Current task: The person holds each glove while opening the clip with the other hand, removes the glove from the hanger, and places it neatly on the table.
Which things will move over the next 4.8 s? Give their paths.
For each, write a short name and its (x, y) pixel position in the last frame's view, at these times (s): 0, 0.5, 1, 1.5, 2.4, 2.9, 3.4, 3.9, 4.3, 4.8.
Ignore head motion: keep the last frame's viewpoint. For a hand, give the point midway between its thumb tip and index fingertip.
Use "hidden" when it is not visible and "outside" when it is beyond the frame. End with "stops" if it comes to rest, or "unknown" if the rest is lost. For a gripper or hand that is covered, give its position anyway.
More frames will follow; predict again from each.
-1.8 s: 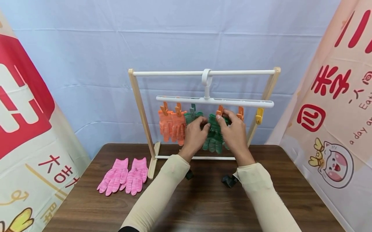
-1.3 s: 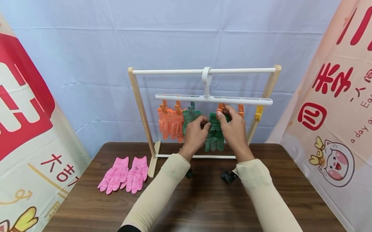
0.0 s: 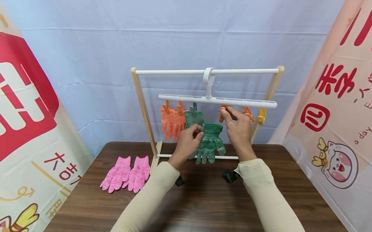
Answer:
striped green glove: (210, 142) (197, 147) (186, 154) (176, 161) (166, 184) (156, 196) (150, 207) (148, 216) (145, 222) (142, 226)
left hand: (208, 132) (195, 135) (183, 139) (172, 146) (157, 165) (148, 175) (144, 184) (143, 192) (141, 198) (139, 204)

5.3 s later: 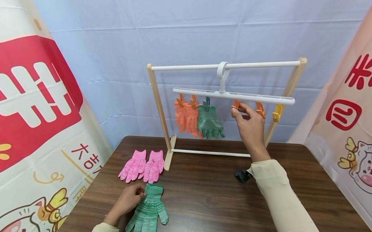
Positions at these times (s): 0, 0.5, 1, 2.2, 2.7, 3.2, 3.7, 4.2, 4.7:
striped green glove: (149, 209) (150, 209) (157, 205) stops
left hand: (150, 193) (151, 190) (157, 171) (197, 133) (203, 127) (206, 122) (208, 120) stops
right hand: (239, 106) (241, 108) (241, 111) (236, 116) (231, 114) (220, 109) (212, 103) stops

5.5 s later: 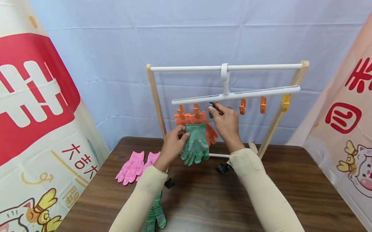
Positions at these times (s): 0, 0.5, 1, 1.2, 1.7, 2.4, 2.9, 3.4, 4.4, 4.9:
pale green glove: (195, 143) (172, 156) (155, 169) (146, 172) (134, 182) (113, 196) (114, 207) (113, 208) (109, 201) (109, 201)
left hand: (193, 133) (172, 142) (155, 153) (148, 157) (136, 164) (122, 175) (125, 185) (127, 188) (125, 180) (158, 154)
right hand: (214, 105) (214, 105) (213, 105) (213, 105) (214, 106) (213, 106) (212, 106) (212, 107) (211, 112) (210, 118)

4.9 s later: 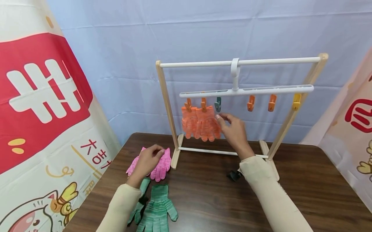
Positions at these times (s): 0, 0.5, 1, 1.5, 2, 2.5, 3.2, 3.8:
orange knit glove: (208, 124) (208, 124) (208, 124) (208, 123) (207, 127) (207, 131) (206, 135) hidden
left hand: (168, 150) (197, 128) (201, 120) (204, 118) (206, 119) (206, 120) (205, 123) unknown
right hand: (221, 116) (217, 116) (215, 116) (216, 114) (213, 106) (208, 104) (209, 103) unknown

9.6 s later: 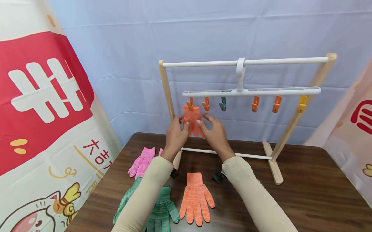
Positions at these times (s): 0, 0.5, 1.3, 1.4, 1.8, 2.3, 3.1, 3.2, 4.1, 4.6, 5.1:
orange knit glove: (192, 121) (194, 122) (193, 129) (193, 130) (194, 132) (195, 135) (195, 144) (197, 146) (201, 153) (216, 165) (230, 182)
left hand: (190, 119) (191, 115) (193, 119) (193, 119) (193, 121) (194, 123) (193, 133) (194, 134) (200, 143) (214, 151) (229, 165)
right hand: (204, 117) (202, 116) (201, 108) (200, 107) (197, 104) (196, 104) (196, 104) (196, 104) (200, 110) (210, 123) (221, 127)

